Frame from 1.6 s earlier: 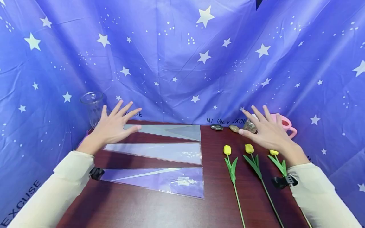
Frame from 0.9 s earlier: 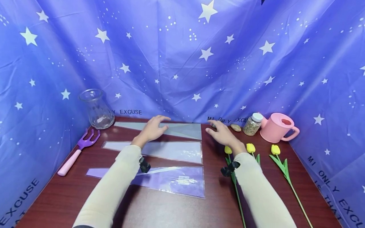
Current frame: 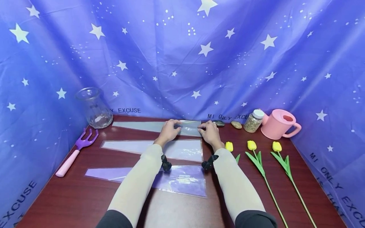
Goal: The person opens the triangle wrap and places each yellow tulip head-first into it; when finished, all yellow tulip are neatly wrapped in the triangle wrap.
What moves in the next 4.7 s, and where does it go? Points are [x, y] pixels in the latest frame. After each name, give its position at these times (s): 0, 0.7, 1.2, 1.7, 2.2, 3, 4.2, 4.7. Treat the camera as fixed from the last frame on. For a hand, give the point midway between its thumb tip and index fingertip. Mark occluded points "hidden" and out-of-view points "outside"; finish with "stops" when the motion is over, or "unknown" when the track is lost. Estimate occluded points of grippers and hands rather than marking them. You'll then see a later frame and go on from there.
yellow tulip: [236, 175] [236, 175] [236, 175] [236, 175] [236, 178] [241, 149] [222, 122] [208, 124]
right hand: [200, 128] [200, 125] [215, 125] [239, 172] [240, 188] [242, 159] [219, 123] [205, 126]

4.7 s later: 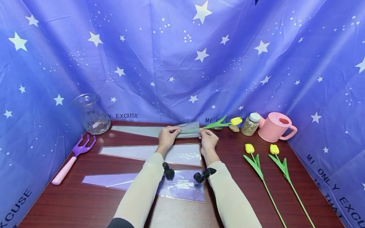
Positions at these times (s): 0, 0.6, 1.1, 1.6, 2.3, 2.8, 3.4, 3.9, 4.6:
yellow tulip: [205, 128] [203, 132] [203, 137] [203, 137] [204, 137] [202, 135] [185, 133] stops
right hand: [202, 129] [200, 133] [217, 131] [232, 132] [227, 139] [226, 136] [209, 135] [205, 136] [214, 137]

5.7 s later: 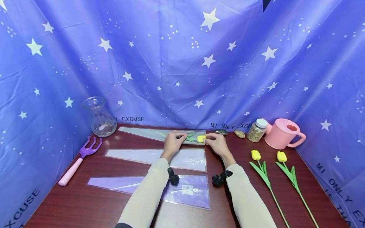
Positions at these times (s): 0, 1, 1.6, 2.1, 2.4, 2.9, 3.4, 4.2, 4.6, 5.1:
left hand: [190, 136] [189, 135] [188, 133] [184, 125] [190, 139] [192, 158] [191, 158] stops
right hand: [206, 138] [204, 136] [206, 157] [206, 159] [206, 158] [205, 158] [205, 157] [247, 163] [272, 181] [275, 192]

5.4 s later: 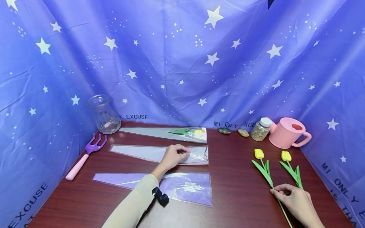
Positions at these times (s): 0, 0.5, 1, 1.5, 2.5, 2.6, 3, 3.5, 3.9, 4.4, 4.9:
yellow tulip: [271, 184] [266, 170] [264, 148] [252, 148] [217, 152] [216, 151] [215, 153] [213, 160] stops
right hand: [277, 192] [272, 178] [263, 152] [249, 149] [216, 153] [214, 153] [213, 156] [243, 152] [245, 157] [242, 157] [240, 161]

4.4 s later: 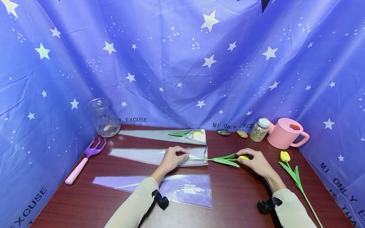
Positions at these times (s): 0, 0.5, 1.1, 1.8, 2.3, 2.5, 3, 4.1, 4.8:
yellow tulip: [213, 160] [212, 160] [205, 158] [188, 158] [188, 157] [188, 157] [182, 158] [171, 157] [171, 157]
right hand: [240, 158] [239, 162] [230, 160] [212, 160] [221, 160] [222, 160] [217, 158] [206, 162] [216, 173]

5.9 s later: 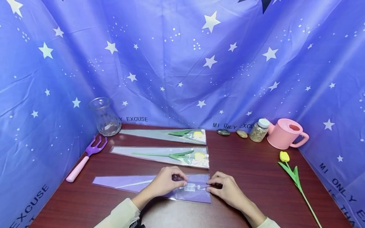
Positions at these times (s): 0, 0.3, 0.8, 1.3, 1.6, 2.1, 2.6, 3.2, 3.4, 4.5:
yellow tulip: [299, 186] [299, 186] [299, 186] [299, 186] [299, 186] [299, 186] [299, 186] [299, 186] [298, 186] [274, 155]
right hand: [209, 188] [209, 187] [210, 182] [216, 176] [234, 172] [287, 177] [311, 192] [308, 197] [308, 197] [271, 162]

